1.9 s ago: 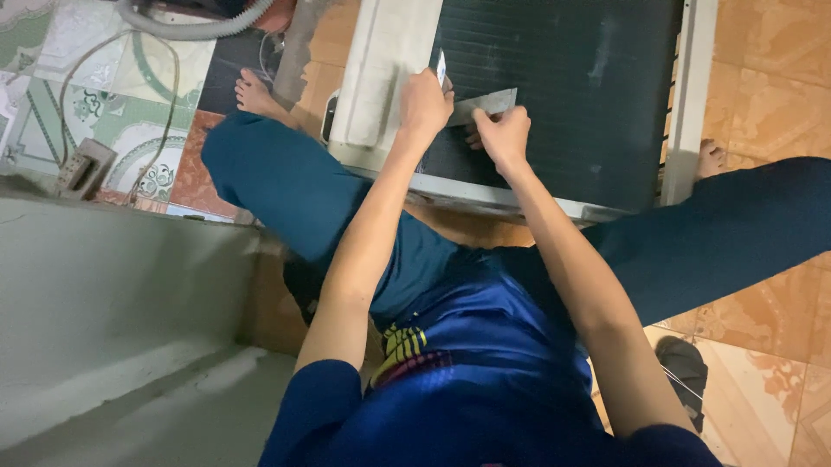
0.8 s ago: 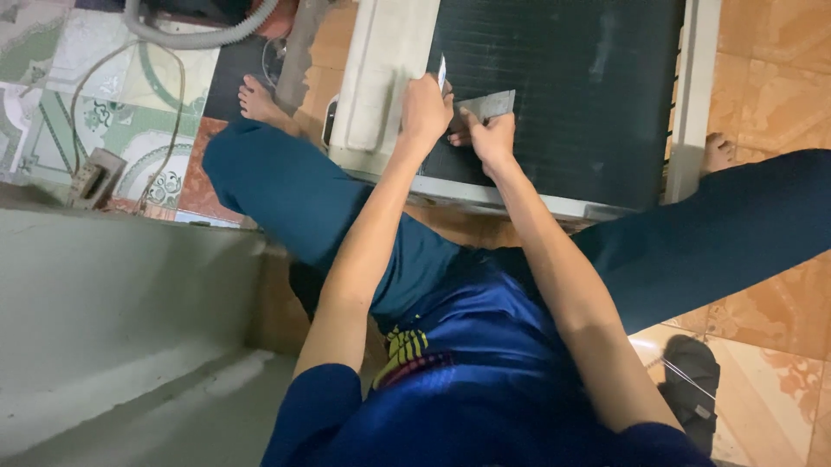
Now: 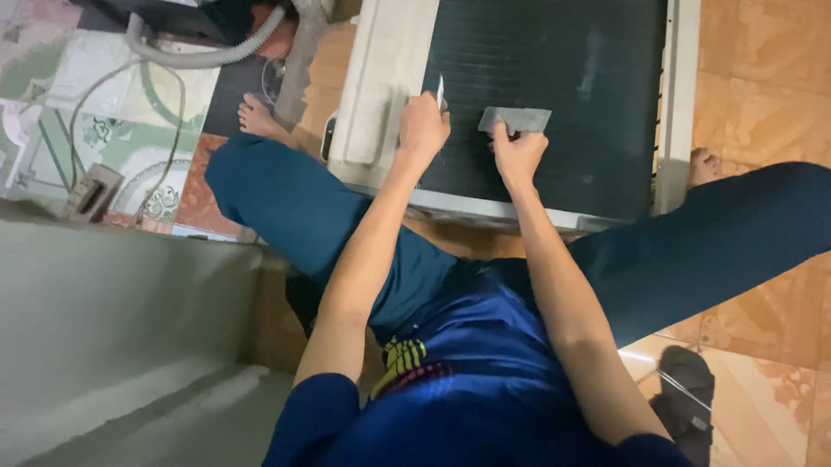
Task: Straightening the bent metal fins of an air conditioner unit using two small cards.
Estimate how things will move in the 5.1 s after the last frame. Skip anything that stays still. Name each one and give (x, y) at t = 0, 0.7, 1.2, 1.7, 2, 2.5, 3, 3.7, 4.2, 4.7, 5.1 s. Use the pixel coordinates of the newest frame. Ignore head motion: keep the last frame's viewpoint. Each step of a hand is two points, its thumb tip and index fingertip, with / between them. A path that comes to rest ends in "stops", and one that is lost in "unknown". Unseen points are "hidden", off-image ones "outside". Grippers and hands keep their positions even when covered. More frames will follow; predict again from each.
left hand: (443, 114)/(440, 110) (449, 104)/(446, 102) (453, 97)/(448, 91) (453, 94)/(448, 91) (453, 93)/(447, 89) (454, 97)/(447, 92) (452, 103)/(446, 99) (448, 114)/(441, 110) (449, 112)/(443, 108) (449, 109)/(443, 105) (451, 105)/(438, 102)

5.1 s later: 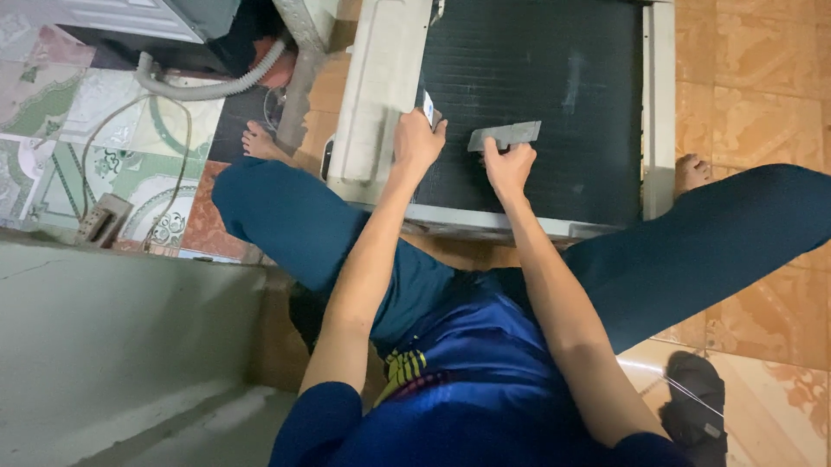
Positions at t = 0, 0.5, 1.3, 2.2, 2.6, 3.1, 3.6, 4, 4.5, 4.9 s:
left hand: (441, 123)/(429, 121) (443, 119)/(426, 118) (441, 120)/(430, 120) (439, 135)/(429, 130) (441, 117)/(431, 116) (443, 119)/(434, 117) (442, 128)/(429, 123) (442, 136)/(429, 129) (442, 136)/(430, 132) (446, 106)/(446, 109)

